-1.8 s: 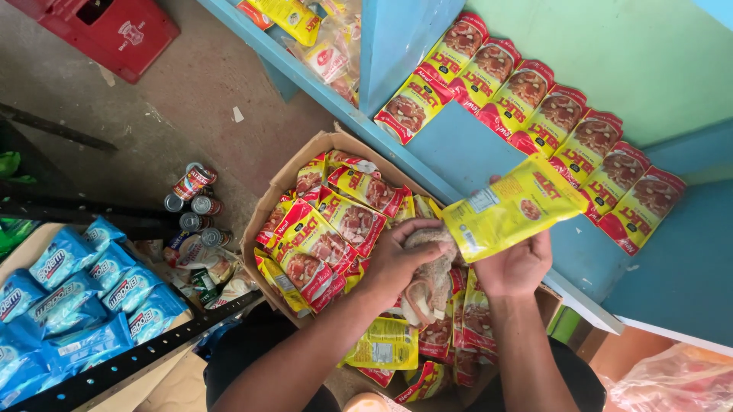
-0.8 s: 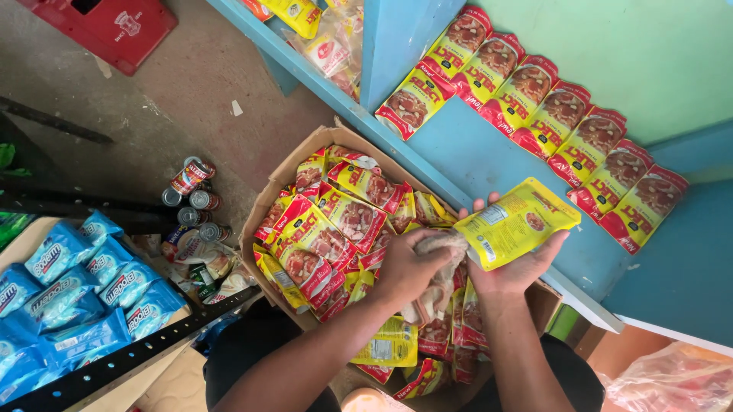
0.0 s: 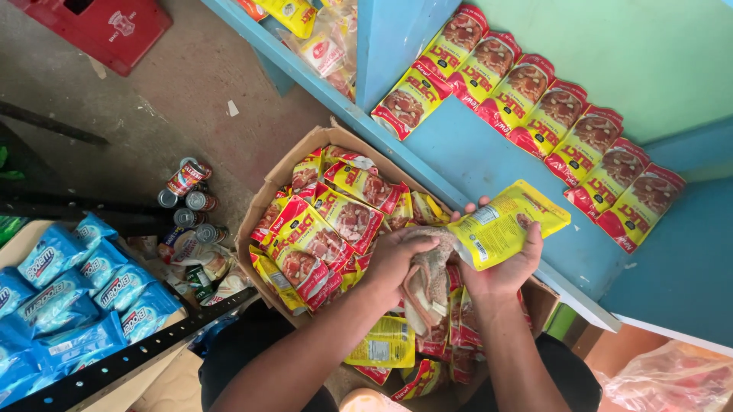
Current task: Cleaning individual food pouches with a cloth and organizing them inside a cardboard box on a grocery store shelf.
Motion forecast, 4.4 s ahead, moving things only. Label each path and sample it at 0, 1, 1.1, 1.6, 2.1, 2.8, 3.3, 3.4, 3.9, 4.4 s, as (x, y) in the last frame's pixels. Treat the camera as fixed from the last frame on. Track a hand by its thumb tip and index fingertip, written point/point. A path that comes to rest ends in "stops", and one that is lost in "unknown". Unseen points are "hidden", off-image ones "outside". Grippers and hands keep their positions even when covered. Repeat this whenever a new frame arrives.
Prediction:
yellow sauce pouch: (507, 224) (501, 229) (499, 229) (499, 228) (497, 229) (493, 231) (492, 230) (494, 230) (498, 227) (510, 224)
grey-brown striped cloth: (428, 272) (468, 289) (461, 275) (456, 264) (448, 258) (451, 258) (441, 252) (440, 251) (442, 253) (447, 268)
left hand: (438, 244)/(432, 234) (455, 285)/(484, 270) (447, 268)/(471, 253) (442, 258)/(464, 250) (463, 271)/(474, 273) (447, 271)/(465, 262) (436, 263)/(456, 251) (432, 262)/(455, 250) (424, 264)/(443, 241) (455, 273)/(454, 232)
right hand: (543, 220)/(501, 196) (534, 223)/(493, 202) (530, 222)/(491, 201) (514, 220)/(492, 204) (512, 218)/(496, 204) (524, 221)/(490, 206) (522, 220)/(486, 204) (524, 220)/(489, 204) (520, 221)/(496, 205) (528, 230)/(502, 198)

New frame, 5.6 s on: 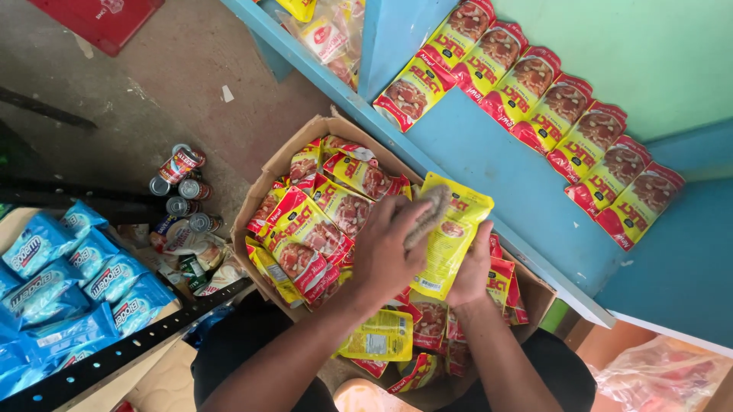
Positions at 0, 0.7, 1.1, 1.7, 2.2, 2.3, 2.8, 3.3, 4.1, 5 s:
yellow sauce pouch: (448, 235) (485, 225) (462, 225) (460, 225) (466, 223) (471, 221) (463, 223) stops
grey-brown striped cloth: (425, 217) (402, 217) (406, 238) (400, 216) (435, 228) (440, 239) (427, 209) (425, 249) (422, 249) (418, 218)
left hand: (420, 232)/(429, 202) (405, 221)/(401, 184) (414, 232)/(418, 200) (399, 217)/(401, 181) (421, 243)/(447, 220) (421, 252)/(446, 235) (409, 222)/(432, 200) (409, 259)/(431, 244) (409, 259)/(426, 245) (401, 228)/(422, 210)
right hand: (494, 224)/(434, 207) (537, 226)/(482, 196) (446, 248)/(453, 213) (491, 215)/(460, 205) (497, 212)/(467, 201) (502, 210)/(471, 197) (495, 212)/(461, 201) (486, 208)/(455, 199) stops

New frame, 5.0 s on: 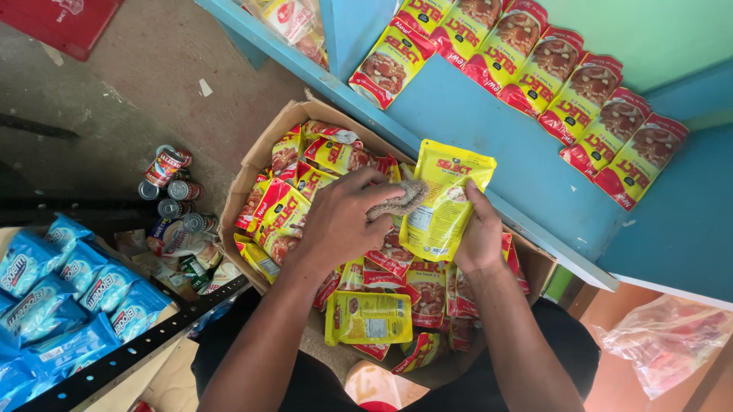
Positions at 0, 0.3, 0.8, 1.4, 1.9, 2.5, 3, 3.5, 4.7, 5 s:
grey-brown striped cloth: (400, 200) (402, 200) (409, 195) (441, 266) (433, 222) (423, 209) (440, 240) (407, 195) stops
left hand: (383, 213)/(403, 192) (385, 212)/(405, 191) (391, 210)/(413, 185) (422, 275)/(446, 259) (417, 241)/(437, 216) (411, 229)/(427, 198) (421, 256)/(445, 232) (399, 217)/(411, 185) (408, 213)/(406, 182) (411, 220)/(409, 190)
right hand: (473, 183)/(437, 178) (474, 184)/(437, 180) (468, 187)/(436, 181) (479, 185)/(453, 177) (481, 183)/(449, 174) (481, 183)/(446, 176) (482, 183)/(450, 174) stops

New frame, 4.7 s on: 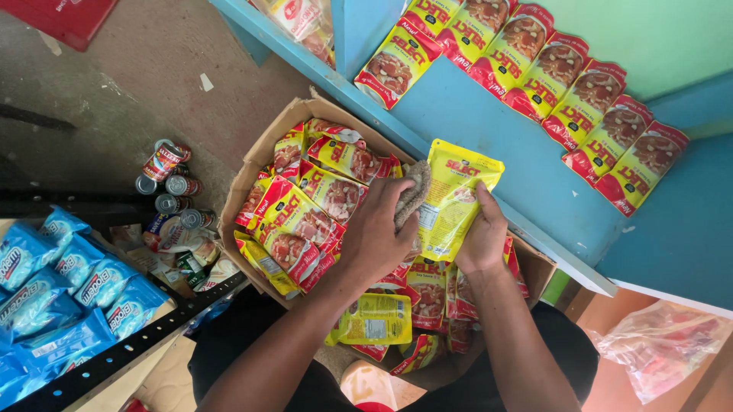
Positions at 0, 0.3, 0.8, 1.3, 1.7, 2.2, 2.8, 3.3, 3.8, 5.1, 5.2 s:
yellow sauce pouch: (456, 200) (459, 200) (459, 199) (460, 198) (462, 196) (453, 202) (454, 201) (459, 198) (457, 200) (505, 190) (505, 191)
grey-brown striped cloth: (411, 195) (415, 197) (408, 231) (407, 232) (409, 215) (412, 196) (416, 207) (423, 216) (422, 218) (430, 232) (424, 235)
left hand: (411, 214)/(409, 183) (414, 220)/(413, 191) (409, 247)/(403, 229) (409, 248)/(402, 230) (407, 233)/(401, 213) (410, 219)/(411, 190) (406, 230)/(409, 206) (406, 240)/(411, 218) (405, 242)/(410, 219) (428, 240)/(437, 218) (424, 229)/(428, 205)
right hand: (485, 184)/(453, 173) (489, 183)/(456, 172) (490, 187)/(463, 173) (493, 186)/(464, 171) (495, 186)/(464, 172) (483, 186)/(449, 174) (487, 186)/(454, 175) (491, 184)/(455, 173) (488, 183)/(453, 174) (545, 199)/(523, 173) (543, 198)/(522, 174)

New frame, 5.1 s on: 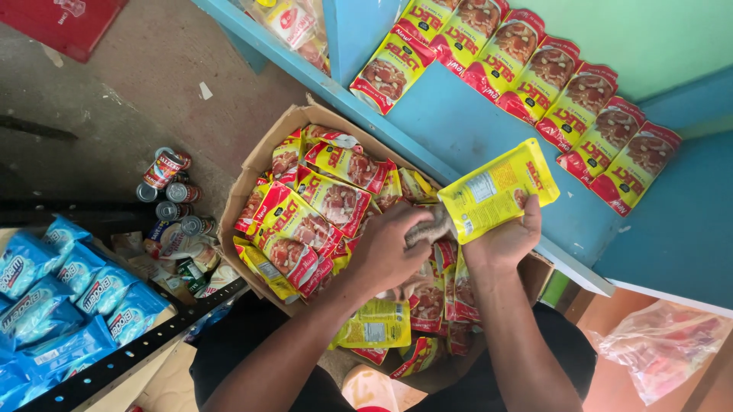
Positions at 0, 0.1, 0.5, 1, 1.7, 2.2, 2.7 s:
yellow sauce pouch: (498, 191) (499, 192) (496, 192) (493, 191) (477, 195) stops
grey-brown striped cloth: (424, 235) (418, 237) (420, 243) (437, 253) (347, 257) stops
left hand: (423, 243)/(431, 221) (418, 231)/(422, 208) (420, 230)/(427, 204) (435, 262)/(447, 240) (529, 382)/(489, 393) (537, 366)/(522, 368) (518, 387)/(483, 403)
right hand: (538, 200)/(516, 175) (536, 198)/(515, 175) (531, 196)/(511, 175) (522, 193)/(505, 179) (498, 196)/(490, 189) (499, 197)/(490, 179) (502, 196)/(490, 182)

